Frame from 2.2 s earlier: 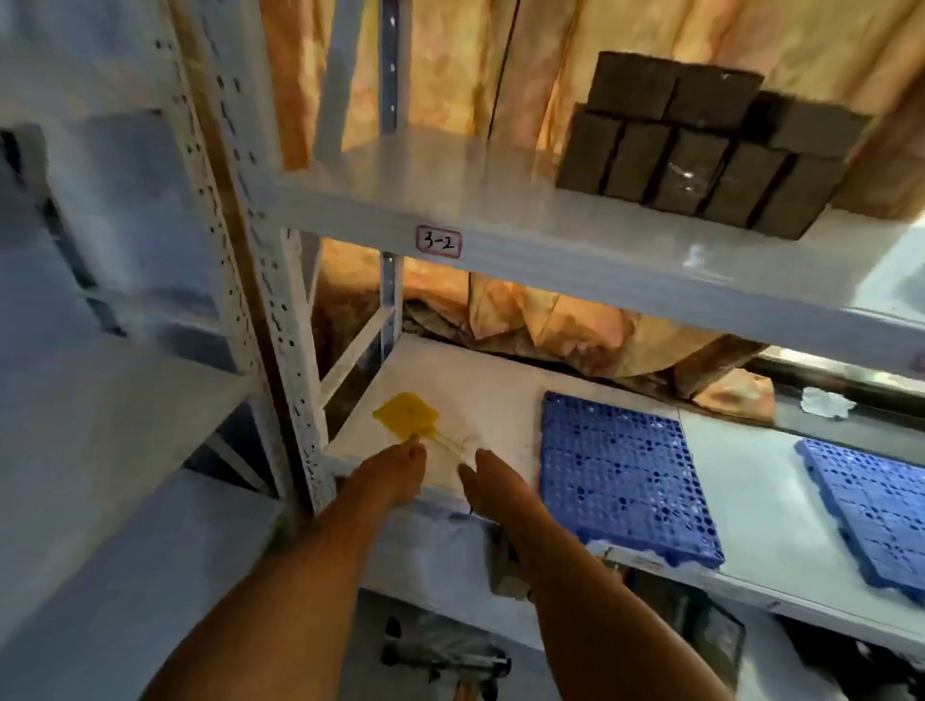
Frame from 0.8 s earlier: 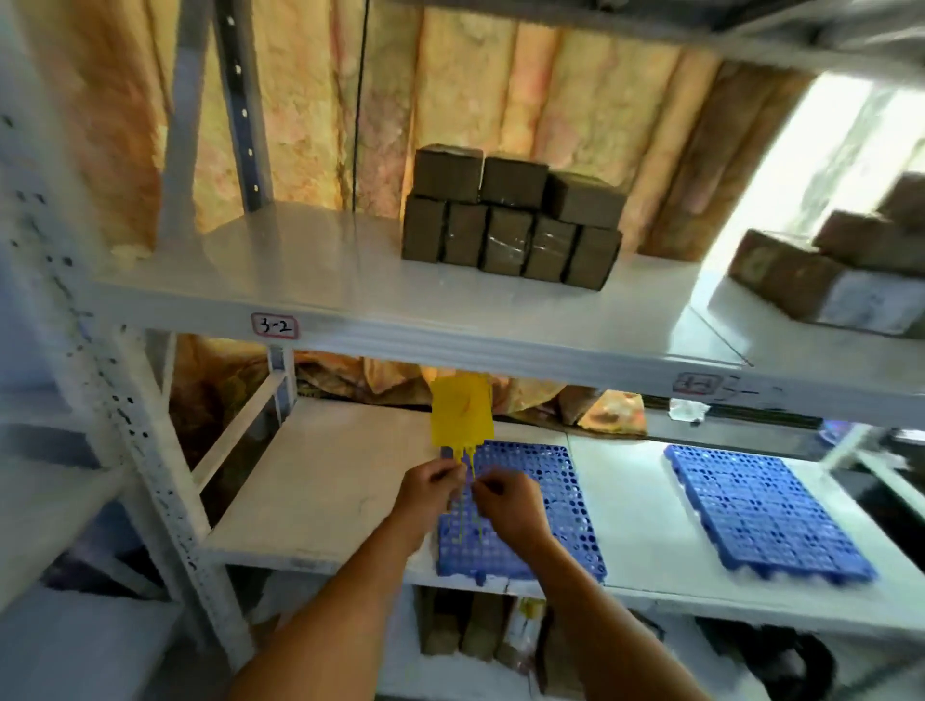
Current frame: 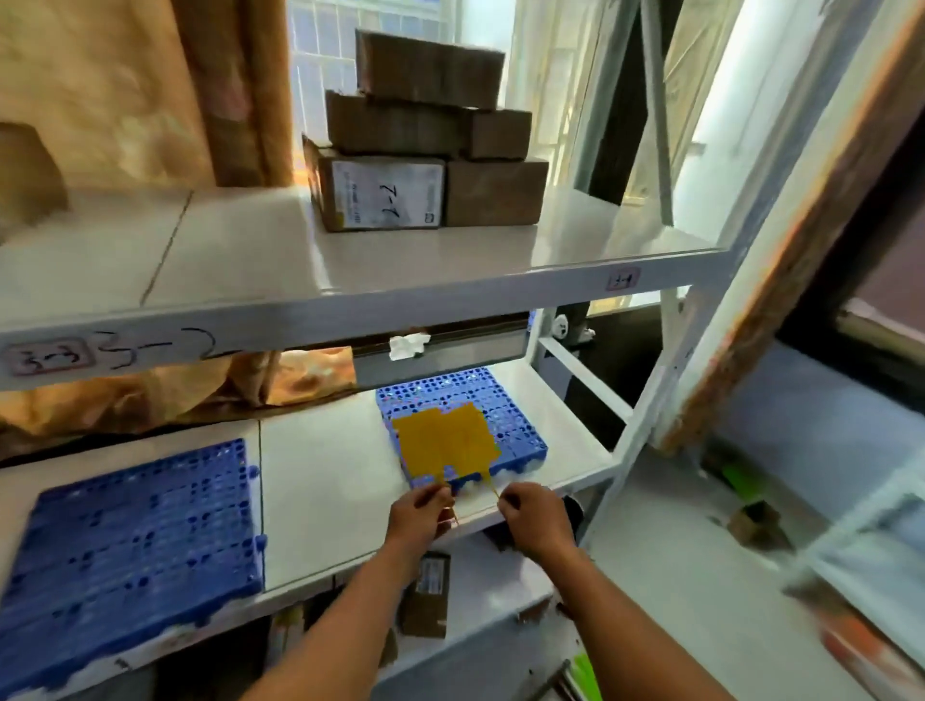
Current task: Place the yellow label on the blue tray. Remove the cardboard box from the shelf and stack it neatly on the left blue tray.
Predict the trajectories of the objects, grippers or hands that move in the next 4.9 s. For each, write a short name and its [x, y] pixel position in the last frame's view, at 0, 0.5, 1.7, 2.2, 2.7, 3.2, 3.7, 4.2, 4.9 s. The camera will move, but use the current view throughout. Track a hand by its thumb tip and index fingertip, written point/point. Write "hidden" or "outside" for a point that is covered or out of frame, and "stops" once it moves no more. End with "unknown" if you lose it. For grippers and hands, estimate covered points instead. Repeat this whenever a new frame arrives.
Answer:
yellow label tag: [467, 438] [447, 454] [456, 457] stops
yellow label tag: [422, 441] [350, 444] [316, 432] [75, 539] [86, 614] [86, 624] stops
left hand: [446, 495]/[449, 493] [393, 466]/[396, 467] [380, 449]/[377, 451] [176, 535]/[181, 534] outside/[14, 672] [4, 668]/[28, 661] outside outside outside
right hand: [502, 502]/[502, 510] [522, 449]/[514, 448] [405, 452]/[407, 454] [193, 513]/[200, 517] [172, 578]/[171, 579] [163, 580]/[186, 569] [134, 541]/[192, 515] outside outside

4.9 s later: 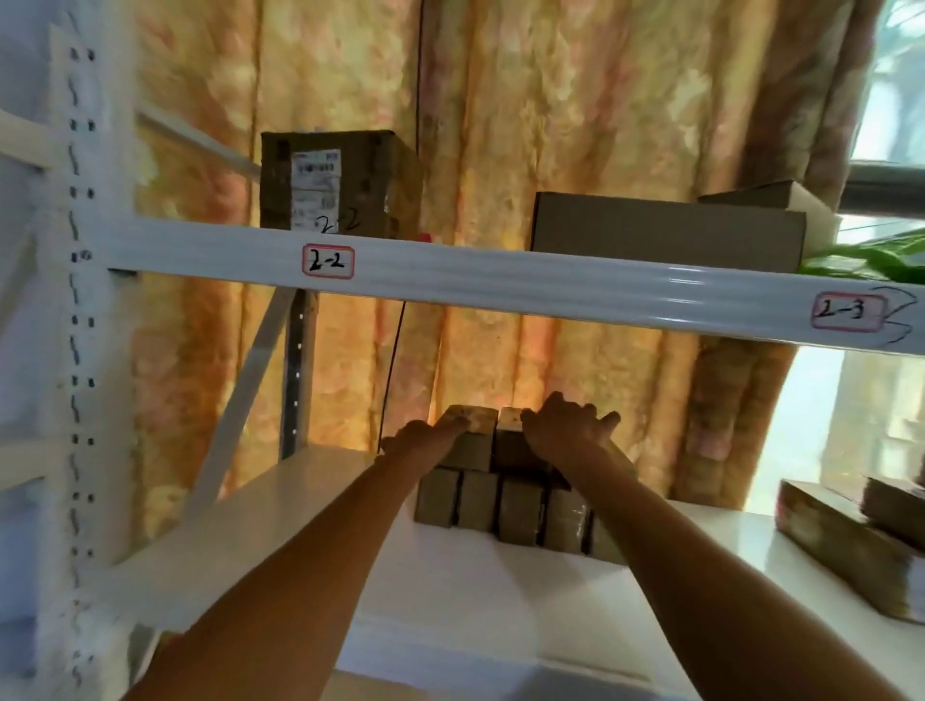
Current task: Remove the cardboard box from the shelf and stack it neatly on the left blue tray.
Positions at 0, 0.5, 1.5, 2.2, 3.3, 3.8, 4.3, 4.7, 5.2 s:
small cardboard box: [468, 437] [467, 421] [452, 457] outside outside outside outside stops
small cardboard box: [517, 439] [523, 419] [557, 462] outside outside outside outside stops
left hand: [467, 410]/[427, 437] [470, 413]/[453, 428] [450, 502]/[423, 469] outside outside outside outside outside outside
right hand: [530, 409]/[553, 418] [532, 414]/[552, 390] [576, 490]/[626, 446] outside outside outside outside outside outside

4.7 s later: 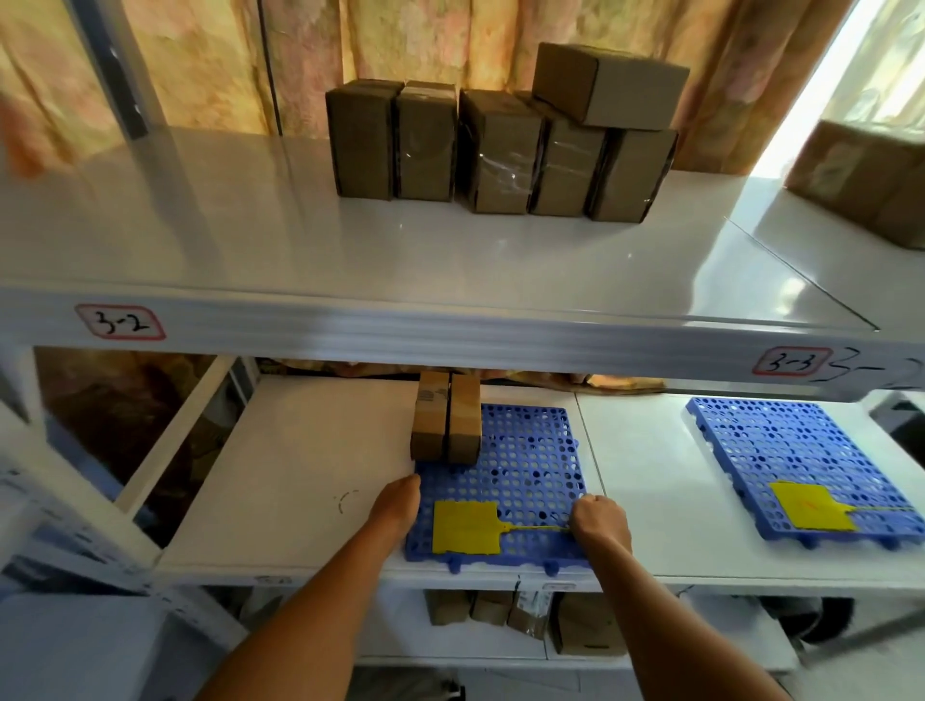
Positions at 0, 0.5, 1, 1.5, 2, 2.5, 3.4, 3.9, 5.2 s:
blue perforated plastic tray: [499, 480] [506, 454] stops
small cardboard box: [363, 139] [363, 139] [363, 139] [363, 139] [359, 105] [336, 88] [445, 520] [514, 555] [505, 430]
small cardboard box: [425, 142] [425, 142] [425, 142] [425, 142] [417, 101] [416, 125] [577, 477] [565, 530] [540, 438]
left hand: [413, 476]/[415, 482] [388, 453]/[390, 458] [359, 432]/[401, 464] [300, 156]/[279, 148] [346, 77]/[354, 153] [330, 76]/[339, 115] outside/[434, 597] [528, 593]/[503, 573] [444, 425]/[427, 411]
right hand: [588, 502]/[581, 519] [576, 464]/[568, 479] [578, 450]/[542, 474] [480, 123]/[490, 97] [413, 72]/[422, 92] [395, 105]/[424, 89] outside/[714, 667] [570, 596]/[579, 569] [545, 444]/[548, 440]

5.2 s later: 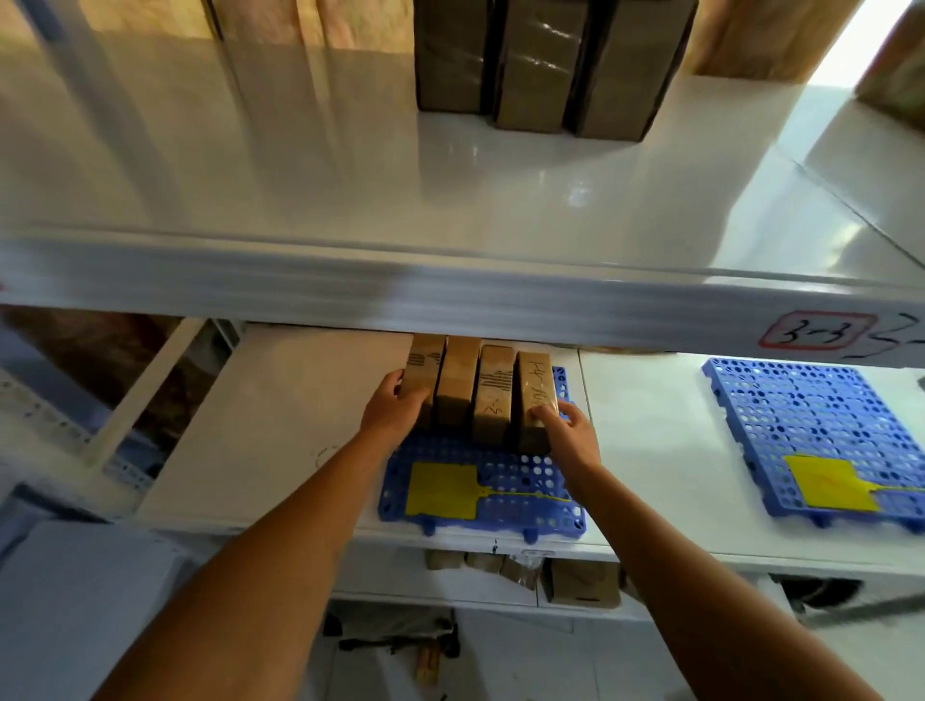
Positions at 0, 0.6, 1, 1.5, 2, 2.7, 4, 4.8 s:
small cardboard box: [422, 376] [420, 354] [420, 364] stops
small cardboard box: [536, 400] [527, 373] [528, 379] [526, 387] stops
small cardboard box: [451, 55] [451, 55] [451, 55] [451, 55] [451, 55] [451, 55] outside [378, 615]
left hand: [426, 386]/[411, 370] [464, 422]/[461, 353] [455, 418]/[461, 363] [436, 373]/[441, 368] [471, 533]/[472, 442] [413, 43]/[394, 19] outside outside
right hand: [535, 410]/[540, 405] [488, 433]/[500, 361] [488, 423]/[500, 366] [518, 396]/[531, 369] [561, 545]/[589, 454] [574, 78]/[620, 33] outside outside

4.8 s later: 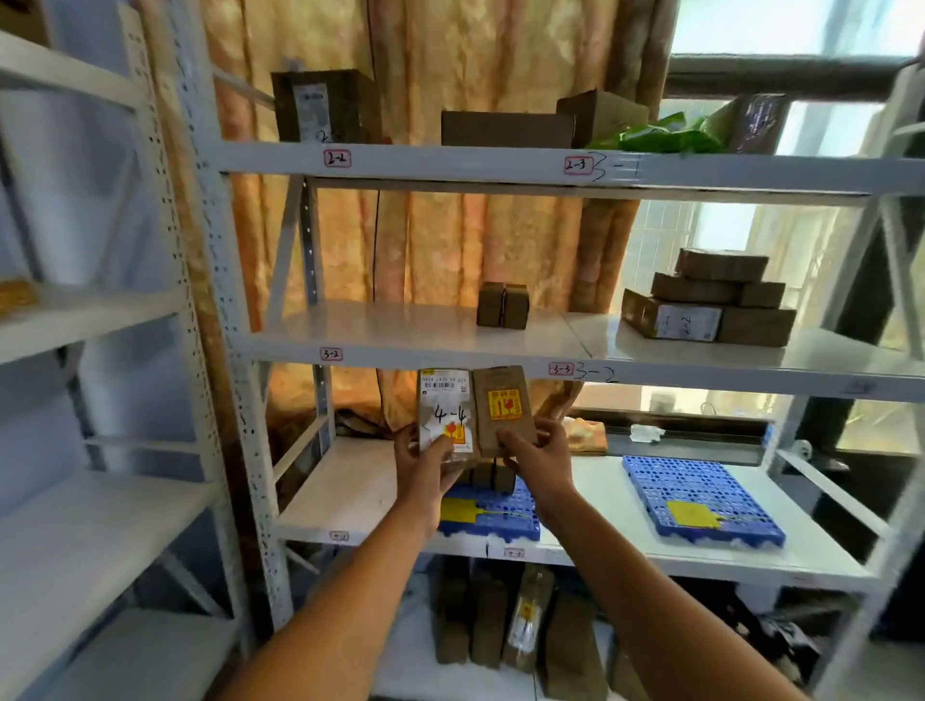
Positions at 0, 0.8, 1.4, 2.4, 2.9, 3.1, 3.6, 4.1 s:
small cardboard box: [447, 413] [453, 492] [440, 447] [456, 481] stops
small cardboard box: [503, 411] [535, 491] [531, 451] stops
left hand: [451, 443]/[429, 421] [455, 499]/[446, 500] [446, 452]/[434, 448] [446, 481]/[435, 471] [441, 481]/[428, 457] [442, 479]/[429, 460] [427, 463]/[416, 458] [458, 403]/[453, 398]
right hand: [500, 432]/[527, 421] [529, 501]/[551, 500] [528, 461]/[540, 456] [513, 463]/[526, 441] [469, 476]/[472, 457] [471, 479]/[477, 462] [479, 468]/[483, 466] [496, 431]/[501, 427]

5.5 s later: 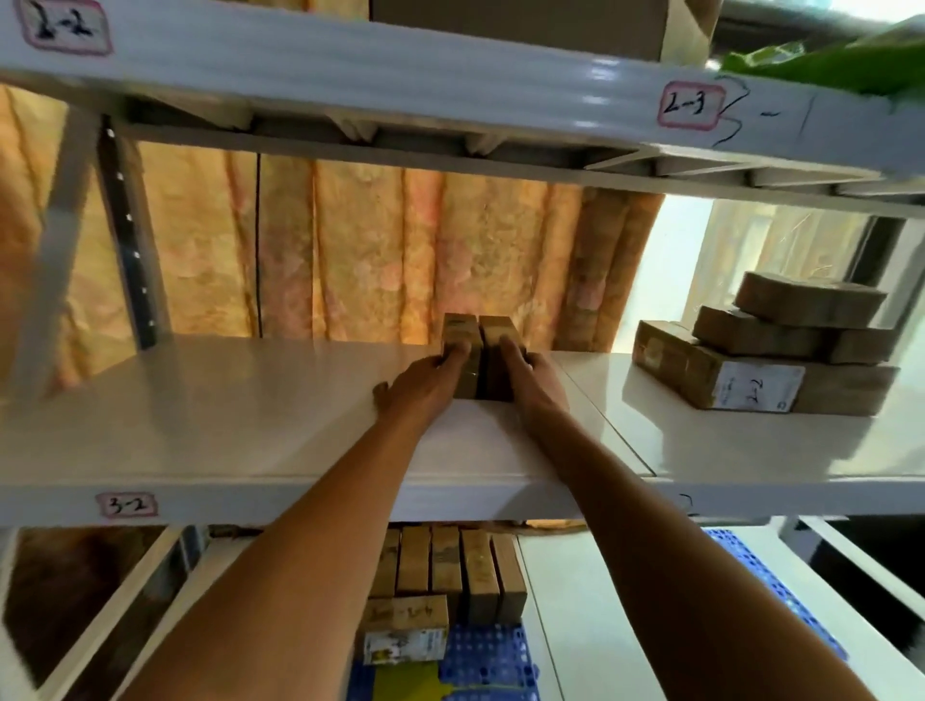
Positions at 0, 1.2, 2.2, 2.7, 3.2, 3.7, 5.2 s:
small cardboard box: [509, 577] [509, 577] [509, 577] [509, 577] [509, 577] [509, 577] [505, 556]
small cardboard box: [461, 353] [379, 640] [430, 552] [427, 572] stops
small cardboard box: [497, 354] [542, 676] [486, 630] [482, 633] [479, 633] [487, 624] [490, 630]
left hand: [462, 332]/[447, 368] outside/[352, 674] [406, 563]/[392, 537] [401, 551]/[386, 573] [364, 551]/[369, 575] [350, 574]/[344, 564] [370, 572]/[390, 578]
right hand: [504, 334]/[504, 358] outside/[589, 673] [505, 592]/[513, 557] [458, 555]/[458, 566] [492, 654]/[495, 610] [495, 621]/[509, 588] [511, 537]/[503, 543]

